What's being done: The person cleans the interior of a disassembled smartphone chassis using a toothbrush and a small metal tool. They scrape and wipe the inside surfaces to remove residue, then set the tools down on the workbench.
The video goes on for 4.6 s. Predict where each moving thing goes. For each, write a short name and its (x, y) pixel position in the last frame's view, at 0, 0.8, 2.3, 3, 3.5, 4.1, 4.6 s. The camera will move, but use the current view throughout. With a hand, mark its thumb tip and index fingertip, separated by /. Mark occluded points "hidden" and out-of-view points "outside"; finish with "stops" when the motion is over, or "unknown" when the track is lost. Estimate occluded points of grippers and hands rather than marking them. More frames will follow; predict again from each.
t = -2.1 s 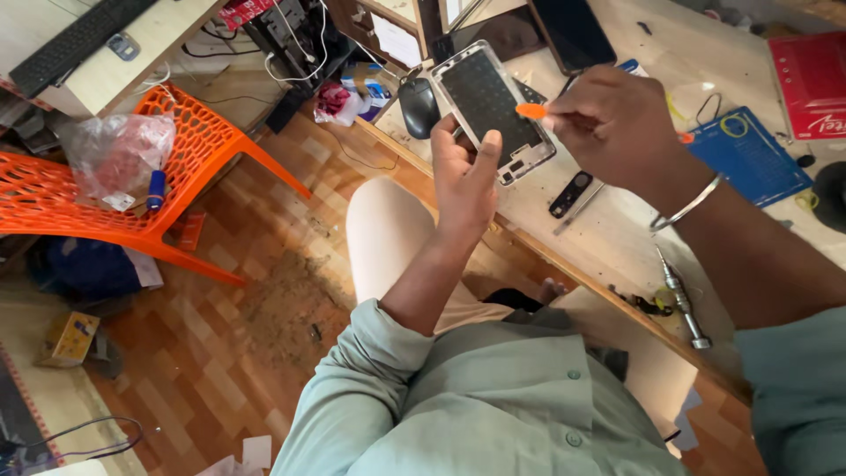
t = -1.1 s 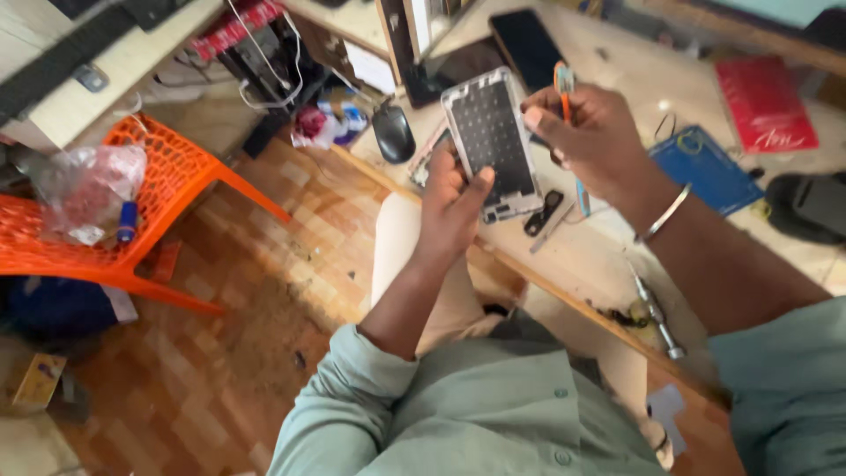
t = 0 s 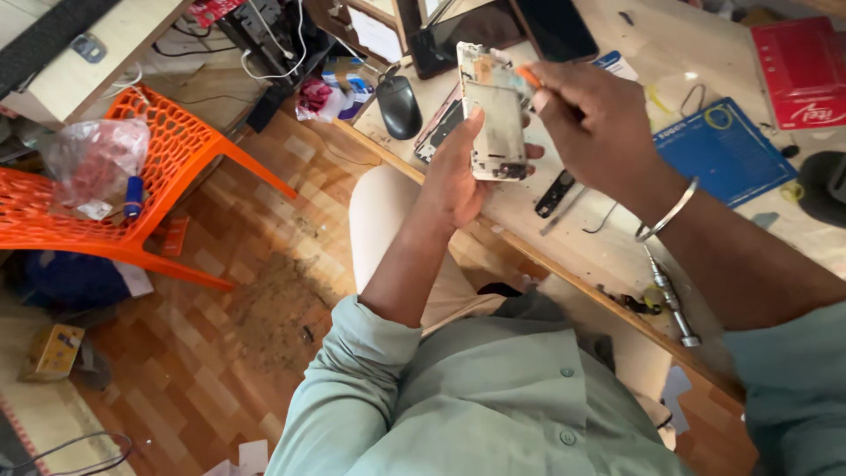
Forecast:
white smartphone chassis: (493, 112) (549, 107) outside outside outside outside outside
orange and blue toothbrush: (533, 79) (542, 94) outside outside outside outside outside
left hand: (474, 114)/(511, 107) (546, 140)/(554, 108) (648, 18)/outside outside outside outside outside
right hand: (536, 103)/(525, 95) (553, 98)/(550, 74) outside outside outside outside outside

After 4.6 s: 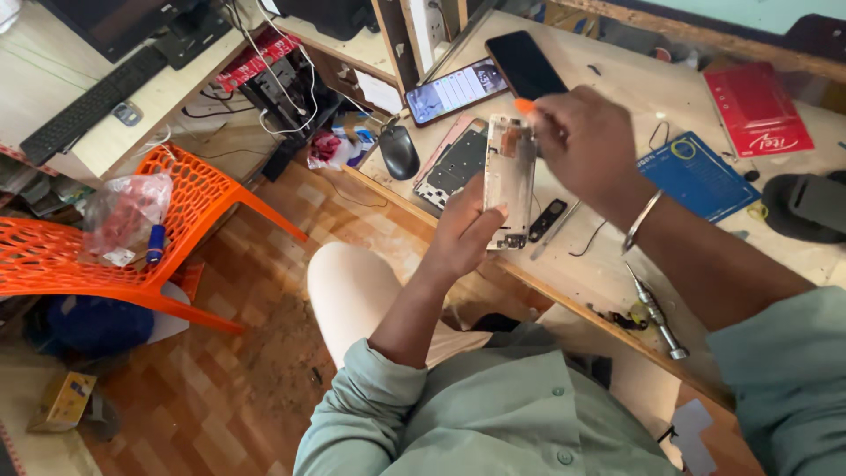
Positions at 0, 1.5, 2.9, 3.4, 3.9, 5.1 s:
white smartphone chassis: (509, 181) (489, 193) (412, 176) (415, 181) (431, 182) (428, 203)
orange and blue toothbrush: (531, 110) (536, 122) (473, 187) (474, 205) (470, 189) (498, 181)
left hand: (500, 209)/(511, 182) (482, 219)/(492, 186) (435, 194)/(428, 174) (426, 196)/(437, 187) (437, 190)/(445, 190) (452, 199)/(466, 210)
right hand: (533, 115)/(538, 107) (525, 128)/(531, 125) (476, 200)/(480, 189) (482, 201)/(484, 193) (477, 201)/(476, 192) unknown

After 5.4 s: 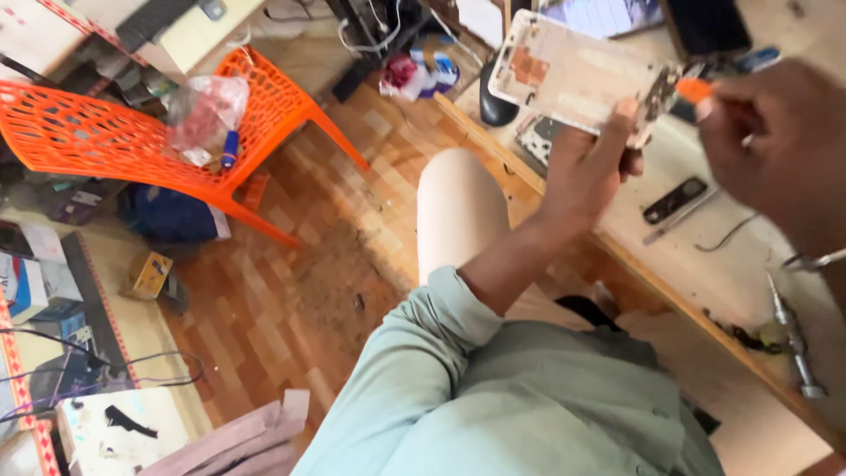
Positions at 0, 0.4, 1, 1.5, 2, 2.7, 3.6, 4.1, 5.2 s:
white smartphone chassis: (582, 79) (572, 82) (572, 87) (571, 89) (571, 91) (565, 91) (572, 89) (562, 91) (560, 87)
orange and blue toothbrush: (701, 91) (646, 124) (643, 130) (646, 125) (667, 105) (682, 93) (679, 83) (666, 104) (653, 113)
left hand: (624, 108)/(634, 132) (611, 108)/(625, 124) (609, 117)/(620, 135) (607, 121)/(621, 137) (610, 122)/(622, 143) (601, 119)/(611, 129) (608, 117)/(616, 141) (603, 117)/(612, 139) (602, 117)/(612, 133)
right hand: (704, 112)/(717, 109) (660, 136)/(670, 127) (657, 139)/(666, 131) (656, 142)/(669, 141) (670, 126)/(684, 134) (679, 122)/(691, 122) (669, 108)/(685, 119) (671, 114)/(684, 124) (664, 121)/(678, 123)

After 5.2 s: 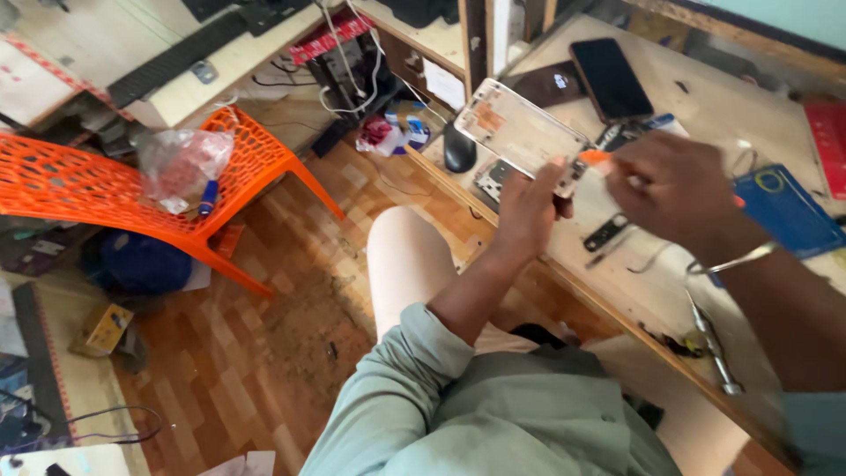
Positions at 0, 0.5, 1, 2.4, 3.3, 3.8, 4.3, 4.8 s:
white smartphone chassis: (522, 136) (574, 158) (566, 182) (566, 171) (547, 139) (551, 167) (542, 185) (540, 190)
orange and blue toothbrush: (601, 159) (611, 144) (593, 161) (629, 213) (611, 236) stops
silver precision screwdriver: (711, 344) (711, 344) (711, 344) (711, 344) (711, 344) (651, 323) (642, 316) (708, 249)
left hand: (560, 161)/(569, 174) (600, 195)/(601, 169) (554, 156)/(561, 130) (557, 169)/(523, 136) (500, 164)/(501, 147) (573, 218)/(579, 208) (567, 230)/(570, 217) (552, 247)/(553, 241)
right hand: (611, 163)/(622, 165) (621, 148)/(615, 138) (606, 167)/(610, 152) (606, 180)/(614, 154) (651, 316)/(678, 312) (645, 312)/(670, 323) (631, 319)/(656, 306) (699, 236)/(708, 233)

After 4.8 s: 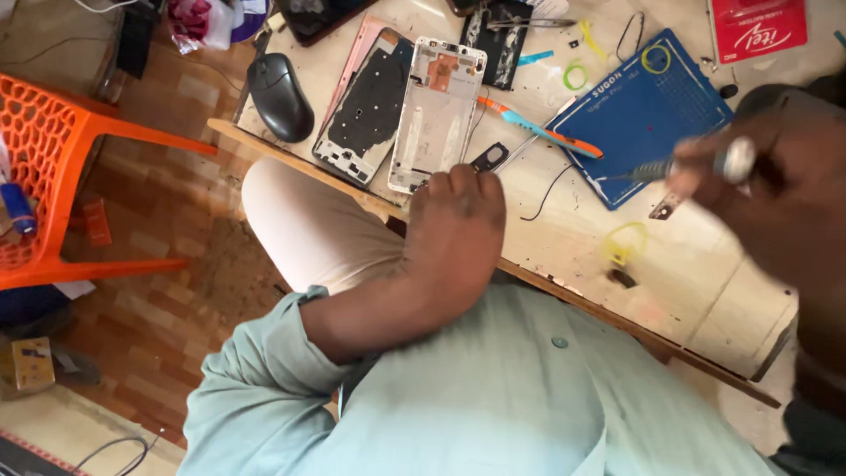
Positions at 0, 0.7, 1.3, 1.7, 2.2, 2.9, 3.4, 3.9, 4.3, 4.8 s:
white smartphone chassis: (436, 118) (440, 107) (437, 138) stops
silver precision screwdriver: (674, 168) (526, 64) (519, 71) (521, 68) (524, 67) (485, 63) (484, 65) (478, 74) stops
thin metal scraper tool: (517, 153) (517, 153) (459, 163) (503, 142) (461, 107) (363, 119) (374, 125) (343, 121) (360, 107) (358, 100)
left hand: (474, 208)/(473, 201) (461, 202)/(455, 194) (418, 177)/(407, 154) (488, 133)/(480, 117) (465, 105)/(473, 96) (365, 102)/(375, 97) (365, 106)/(374, 95) (346, 112)/(359, 105) (365, 110)/(375, 106) (367, 113)/(379, 110)
right hand: (670, 170)/(680, 157) (532, 49)/(538, 47) (526, 50)/(530, 51) (528, 52)/(529, 54) (532, 52)/(532, 51) (494, 46)/(498, 45) (489, 52)/(491, 55) (486, 61)/(490, 60) stops

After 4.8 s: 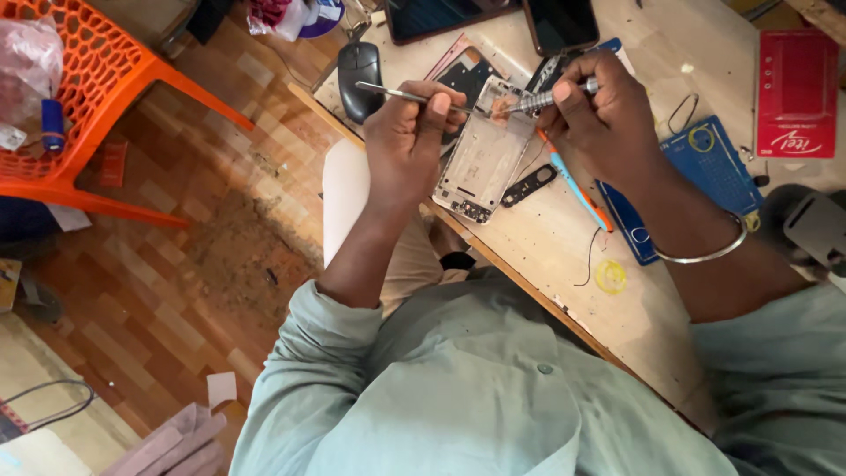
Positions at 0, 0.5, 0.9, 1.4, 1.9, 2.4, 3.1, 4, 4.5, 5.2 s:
silver precision screwdriver: (546, 98) (543, 103) (532, 108) (538, 105) (534, 106) (530, 109) (530, 109) (515, 119) (505, 118) (506, 120)
thin metal scraper tool: (416, 98) (411, 102) (401, 106) (409, 104) (405, 109) (402, 111) (414, 114) (399, 122) (411, 131) hidden
left hand: (438, 97)/(449, 99) (434, 96)/(444, 102) (422, 99)/(434, 103) (428, 98)/(438, 105) (431, 100)/(441, 105) (430, 107)/(437, 112) (429, 117)/(435, 117) (422, 121)/(429, 119) (436, 126)/(438, 117) (319, 134)/(342, 123)
right hand: (559, 88)/(561, 88) (561, 91)/(557, 94) (549, 94)/(548, 99) (552, 93)/(550, 96) (549, 95)/(547, 98) (545, 101)/(544, 101) (540, 103)/(545, 108) (528, 115)/(525, 113) (520, 117)/(518, 117) (520, 113)/(518, 111)

